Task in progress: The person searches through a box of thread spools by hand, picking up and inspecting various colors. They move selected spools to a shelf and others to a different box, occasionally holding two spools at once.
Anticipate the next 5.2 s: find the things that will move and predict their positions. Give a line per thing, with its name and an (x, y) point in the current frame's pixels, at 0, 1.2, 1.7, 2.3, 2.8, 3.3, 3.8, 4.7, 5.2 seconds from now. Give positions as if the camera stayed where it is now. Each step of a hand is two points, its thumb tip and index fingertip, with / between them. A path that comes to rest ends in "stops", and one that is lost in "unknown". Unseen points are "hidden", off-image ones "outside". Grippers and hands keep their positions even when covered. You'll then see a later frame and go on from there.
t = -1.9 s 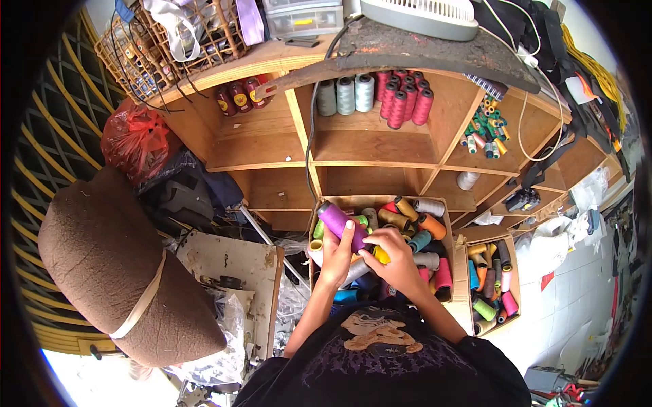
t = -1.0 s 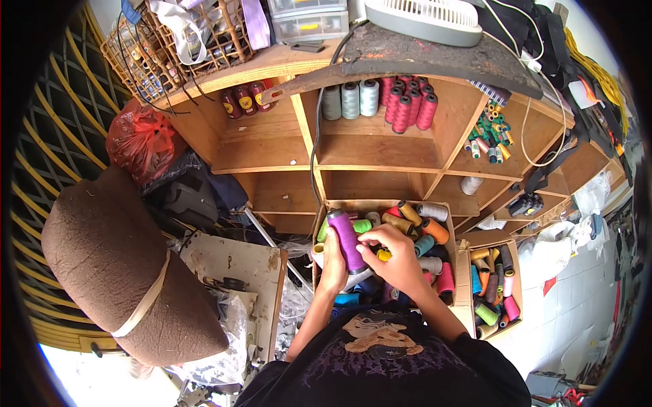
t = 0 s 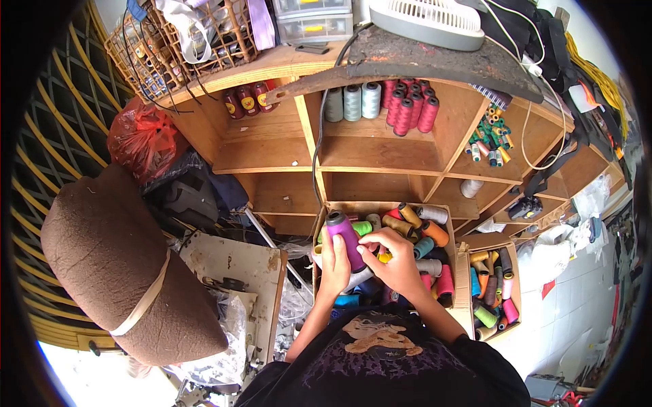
purple thread spool: (345, 240) (300, 228) (275, 138) (285, 87) (295, 89) (282, 90) stops
left hand: (338, 235)/(340, 225) (316, 228)/(304, 211) (287, 138)/(270, 133) (290, 95)/(276, 85) (300, 95)/(288, 91) (282, 178)/(284, 169) (340, 294)/(331, 277) (338, 309)/(334, 289) (333, 302)/(331, 292)
right hand: (360, 250)/(363, 242) (365, 235)/(358, 220) (344, 183)/(348, 156) (339, 199)/(344, 154) (341, 199)/(344, 154) (344, 195)/(344, 152) (369, 192)/(366, 180) (439, 292)/(447, 283) (433, 296)/(441, 286)

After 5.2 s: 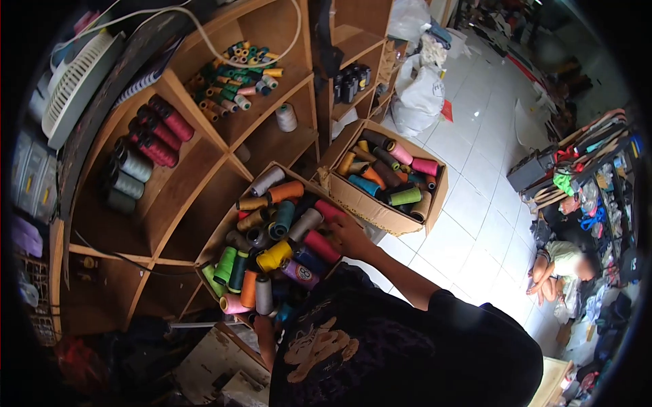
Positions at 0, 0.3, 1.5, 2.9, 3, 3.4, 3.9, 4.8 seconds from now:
gray thread spool: (264, 294) (264, 294) (264, 294) (273, 300) (276, 303) (273, 326) (271, 314) (334, 204)
left hand: (281, 321)/(272, 314) (281, 320)/(275, 317) (276, 321)/(260, 310) (279, 314)/(258, 305) (284, 317)/(262, 306) (277, 335)/(260, 322) (280, 316)/(261, 306) (303, 283)/(289, 262)
right hand: (332, 241)/(329, 228) (333, 246)/(330, 235) (342, 244)/(333, 231) (337, 249)/(330, 239) (337, 249)/(330, 239) (337, 249)/(331, 240) (337, 249)/(331, 240) (321, 226)/(328, 220)

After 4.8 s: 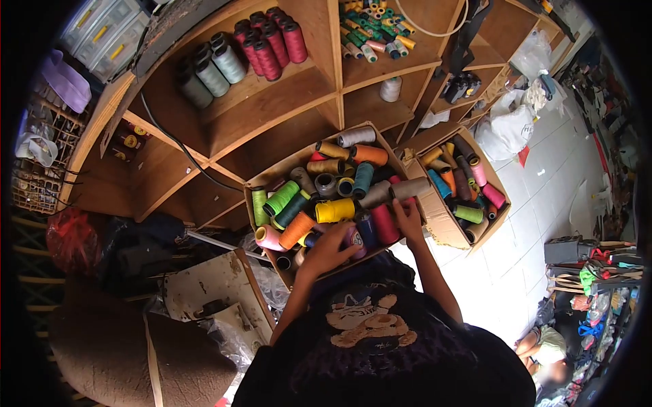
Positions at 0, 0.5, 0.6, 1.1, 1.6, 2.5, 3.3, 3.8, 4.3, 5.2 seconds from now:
gray thread spool: (410, 188) (414, 184) (407, 188) (398, 208) (383, 184) (390, 198) (362, 221) (358, 224) (352, 224) (358, 212)
light gray thread spool: (375, 194) (375, 194) (375, 194) (375, 194) (375, 194) (359, 212) (308, 243) (321, 239) (320, 232) (335, 240)
left hand: (359, 249)/(354, 223) (316, 270)/(304, 251) (322, 272)/(311, 253) (323, 273)/(315, 252) (323, 272)/(312, 254) (339, 246)/(323, 213) (294, 231)/(301, 217) (327, 232)/(317, 222) (317, 230)/(310, 215) (339, 243)/(334, 216)
right hand: (393, 203)/(398, 201) (402, 180)/(401, 193) (398, 185)/(400, 194) (395, 222)/(410, 204) (382, 201)/(385, 182) (382, 212)/(374, 197) (352, 239)/(347, 223) (347, 245)/(343, 228) (343, 238)/(340, 217) (354, 233)/(352, 202)

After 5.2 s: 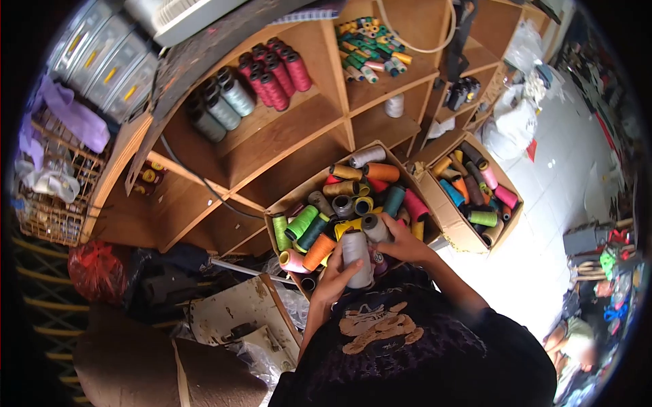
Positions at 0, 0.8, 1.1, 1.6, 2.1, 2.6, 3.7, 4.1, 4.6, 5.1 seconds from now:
gray thread spool: (376, 230) (395, 249) (377, 255) (324, 277) (317, 285) (335, 270) (397, 225) (404, 226) (396, 216) (403, 215)
light gray thread spool: (357, 258) (381, 262) (368, 214) (329, 239) (326, 265) (352, 245) (383, 219) (376, 232) (364, 222) (376, 215)
left hand: (360, 261)/(353, 236) (379, 268)/(370, 244) (350, 260)/(328, 235) (321, 294)/(282, 277) (311, 312)/(288, 296) (331, 297)/(306, 279) (397, 241)/(357, 233) (412, 247)/(379, 234) (411, 226)/(378, 206) (414, 228)/(391, 203)
right hand: (374, 249)/(369, 221) (392, 263)/(391, 229) (379, 269)/(367, 247) (330, 289)/(315, 273) (325, 302)/(312, 287) (342, 287)/(328, 270) (410, 243)/(408, 214) (440, 259)/(432, 240) (481, 243)/(478, 232) (496, 238)/(495, 228)

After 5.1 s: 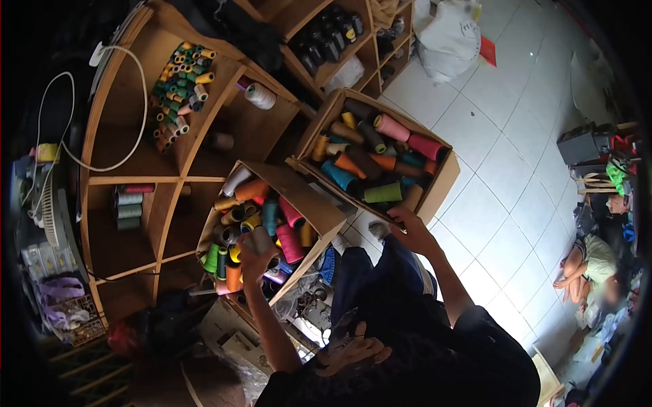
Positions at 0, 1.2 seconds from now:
left hand: (274, 250)/(249, 232) (289, 271)/(265, 259)
right hand: (390, 227)/(391, 212) (425, 155)/(438, 139)

